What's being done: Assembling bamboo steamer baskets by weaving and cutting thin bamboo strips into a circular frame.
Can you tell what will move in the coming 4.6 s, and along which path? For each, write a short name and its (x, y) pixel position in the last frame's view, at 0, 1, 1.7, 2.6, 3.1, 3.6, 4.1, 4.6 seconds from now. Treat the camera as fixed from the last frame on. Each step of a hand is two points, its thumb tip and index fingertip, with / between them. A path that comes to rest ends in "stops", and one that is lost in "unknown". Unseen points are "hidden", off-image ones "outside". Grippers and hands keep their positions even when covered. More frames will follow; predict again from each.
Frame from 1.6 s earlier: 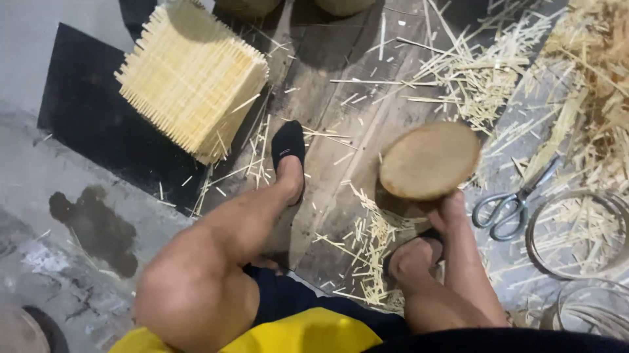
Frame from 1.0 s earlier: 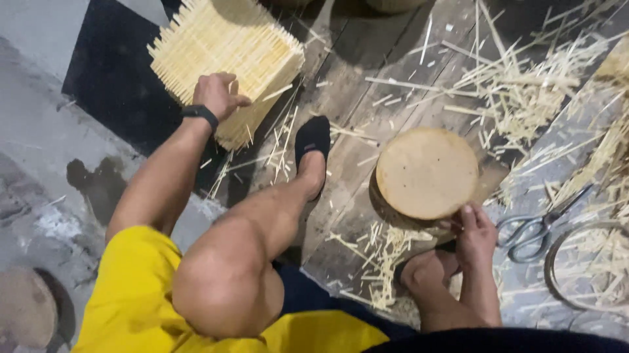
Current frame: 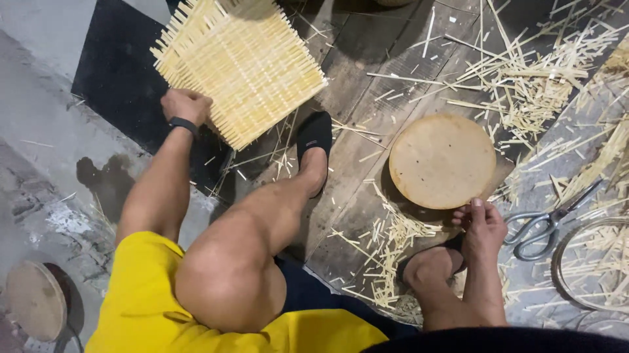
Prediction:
woven bamboo mat: (251, 74) (449, 161) (459, 166) stops
thin bamboo hoop: (599, 265) (599, 265) (615, 262) (616, 303) (539, 296) (517, 199) (485, 158) (451, 163)
left hand: (206, 99)/(200, 98) (395, 133)/(391, 114) (390, 129)/(370, 104) (544, 197)/(542, 202) (503, 135)/(474, 191) (458, 103)/(456, 125) (421, 107)/(432, 108) (398, 136)/(398, 132)
right hand: (478, 200)/(470, 203) (472, 194)/(499, 178) (545, 254)/(565, 259) (572, 225)/(587, 214) (485, 199)/(490, 195) outside/(579, 196) (524, 187)/(530, 185) (489, 184)/(496, 181)

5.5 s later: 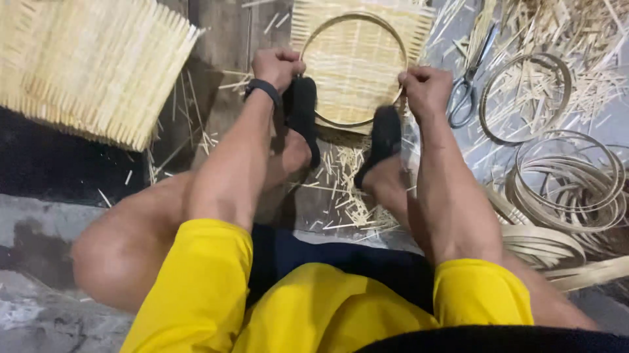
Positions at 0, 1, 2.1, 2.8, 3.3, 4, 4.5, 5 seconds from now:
round wooden mold with block handle: hidden hidden (369, 78) (346, 94) (355, 94) (356, 97) (363, 102) (362, 107)
woven bamboo mat: (356, 61) (370, 59) (405, 73) (369, 85) (369, 85) (365, 88) (375, 94) (374, 96)
thin bamboo hoop: (353, 70) (360, 76) hidden (347, 95) (355, 95) (356, 99) (363, 103) (362, 107)
large metal scissors: (468, 78) (468, 78) (468, 78) (465, 116) (464, 99) (421, 104) (425, 91) (428, 101)
left hand: (303, 71)/(298, 64) (359, 40)/(358, 35) (351, 90)/(348, 75) (365, 117)/(345, 67) (366, 129)/(377, 72) (388, 112)/(362, 64) (385, 127)/(375, 81) (377, 140)/(377, 86)
right hand: (402, 81)/(404, 79) (324, 131)/(329, 100) (489, 120)/(489, 126) (439, 135)/(441, 136) (428, 129)/(434, 134) (408, 131)/(431, 123) (415, 120)/(434, 112) (422, 125)/(434, 117)

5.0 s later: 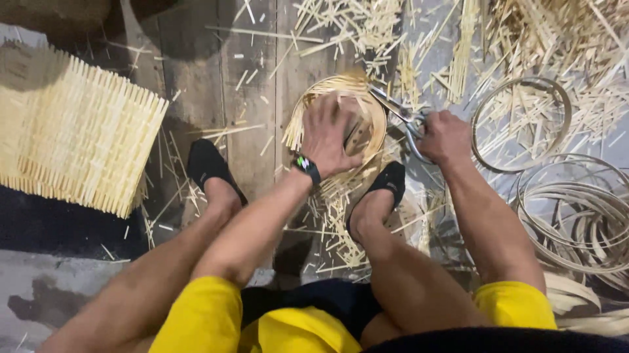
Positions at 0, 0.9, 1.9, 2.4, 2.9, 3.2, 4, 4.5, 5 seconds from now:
woven bamboo mat: (337, 123) (343, 126) (341, 122) (339, 121) (337, 123) (344, 125) (343, 120) (346, 135) (349, 130)
large metal scissors: (405, 118) (403, 113) (402, 109) (392, 106) (406, 111) (400, 109) (469, 93) (461, 86) (461, 86)
left hand: (361, 157)/(353, 102) (337, 161)/(361, 104) (341, 158)/(361, 106) (362, 149)/(356, 102) (350, 162)/(365, 112) (353, 156)/(349, 97) (358, 147)/(347, 93) (356, 89)/(350, 86) (315, 96)/(309, 97)
right hand: (418, 131)/(431, 121) (417, 127)/(433, 120) (403, 122)/(428, 110) (406, 126)/(421, 105) (411, 124)/(428, 112) (405, 121)/(431, 102) (446, 99)/(460, 108) (387, 128)/(388, 127) (387, 143)/(388, 142)

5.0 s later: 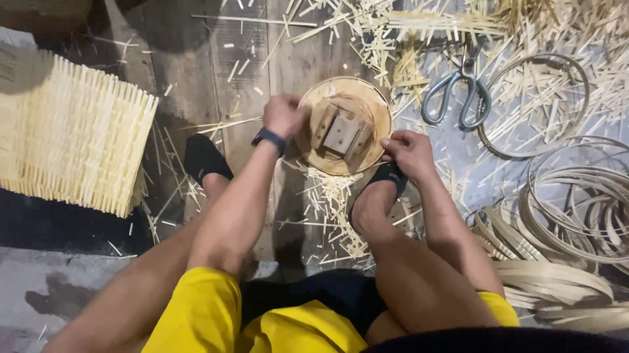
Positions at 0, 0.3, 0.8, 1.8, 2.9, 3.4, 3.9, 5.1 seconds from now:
round wooden mold with block handle: (343, 126) (342, 126) (338, 104) (342, 122) (428, 104) (433, 107) (417, 110) (311, 94)
woven bamboo mat: (343, 126) (342, 126) (338, 104) (335, 122) (324, 97) hidden hidden hidden
woven bamboo mat: (77, 135) (77, 135) (77, 135) (77, 135) (77, 135) (77, 135) (77, 135) (47, 51)
thin bamboo hoop: (343, 126) (342, 126) (338, 104) (337, 122) (324, 97) hidden hidden hidden
left hand: (306, 92)/(302, 93) (304, 121)/(298, 116) (314, 139)/(318, 136) (292, 106)/(306, 120) (286, 144)/(302, 134) unknown
right hand: (384, 138)/(385, 137) (387, 132)/(386, 133) (372, 133)/(371, 141) (334, 139)/(381, 100) (451, 131)/(451, 91) (455, 127)/(462, 97) (440, 129)/(447, 97) (386, 99)/(384, 95)

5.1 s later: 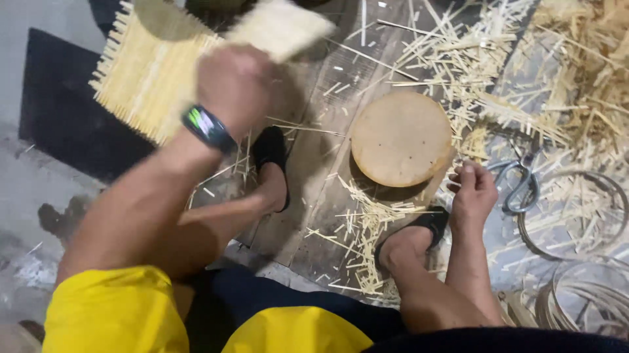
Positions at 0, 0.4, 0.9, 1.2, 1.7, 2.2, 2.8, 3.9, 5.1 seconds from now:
woven bamboo mat: (278, 31) (412, 138) (416, 138) (414, 142) (415, 146) (325, 117) (192, 121) stops
woven bamboo mat: hidden hidden hidden hidden hidden (443, 153) (427, 148) stops
thin bamboo hoop: (573, 216) (573, 216) (573, 216) (573, 216) (573, 216) (573, 216) (573, 216) outside (480, 276)
left hand: (261, 63)/(258, 72) (383, 184)/(400, 169) (372, 187)/(384, 173) (368, 185)/(375, 173) (354, 134)/(348, 129) (264, 101)/(259, 101) (317, 113)/(293, 83) (336, 130)/(327, 110) (446, 107)/(427, 165)
right hand: (467, 167)/(464, 164) (467, 173)/(456, 170) (465, 174)/(449, 163) (467, 174)/(449, 164) (469, 176)/(454, 167) (460, 174)/(460, 175) (454, 174)/(461, 174) (574, 275)/(573, 263) (449, 158)/(460, 157)

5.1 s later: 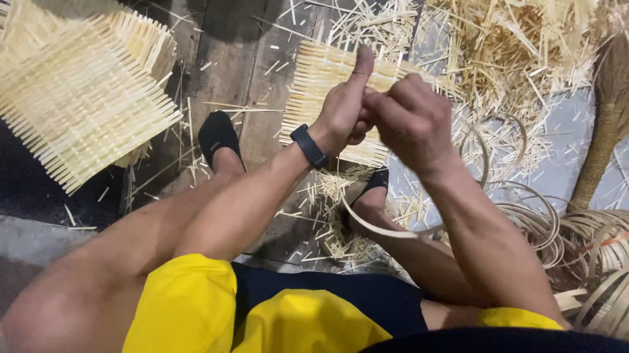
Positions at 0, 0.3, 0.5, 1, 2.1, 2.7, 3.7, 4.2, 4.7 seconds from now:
woven bamboo mat: (339, 103) (339, 103) (339, 103) (339, 103) (339, 103) (339, 103) (339, 109) (336, 111) (331, 113)
thin bamboo hoop: (413, 167) (381, 86) (372, 93) (341, 105) (336, 123) (336, 128) (340, 105) (336, 110) (334, 114)
left hand: (356, 49)/(351, 107) (304, 47)/(316, 59) (313, 49)/(314, 72) (283, 86)/(283, 81) (291, 112)/(286, 113) (291, 120)/(283, 115) (339, 71)/(337, 74) (334, 74)/(321, 85) (315, 73)/(311, 81)
right hand: (367, 96)/(374, 93) (459, 78)/(433, 92) (461, 81)/(436, 103) (383, 115)/(384, 112) (376, 127)/(379, 125) (376, 130)/(379, 128) (351, 73)/(348, 72) (360, 83)/(359, 94) (364, 87)/(367, 101)

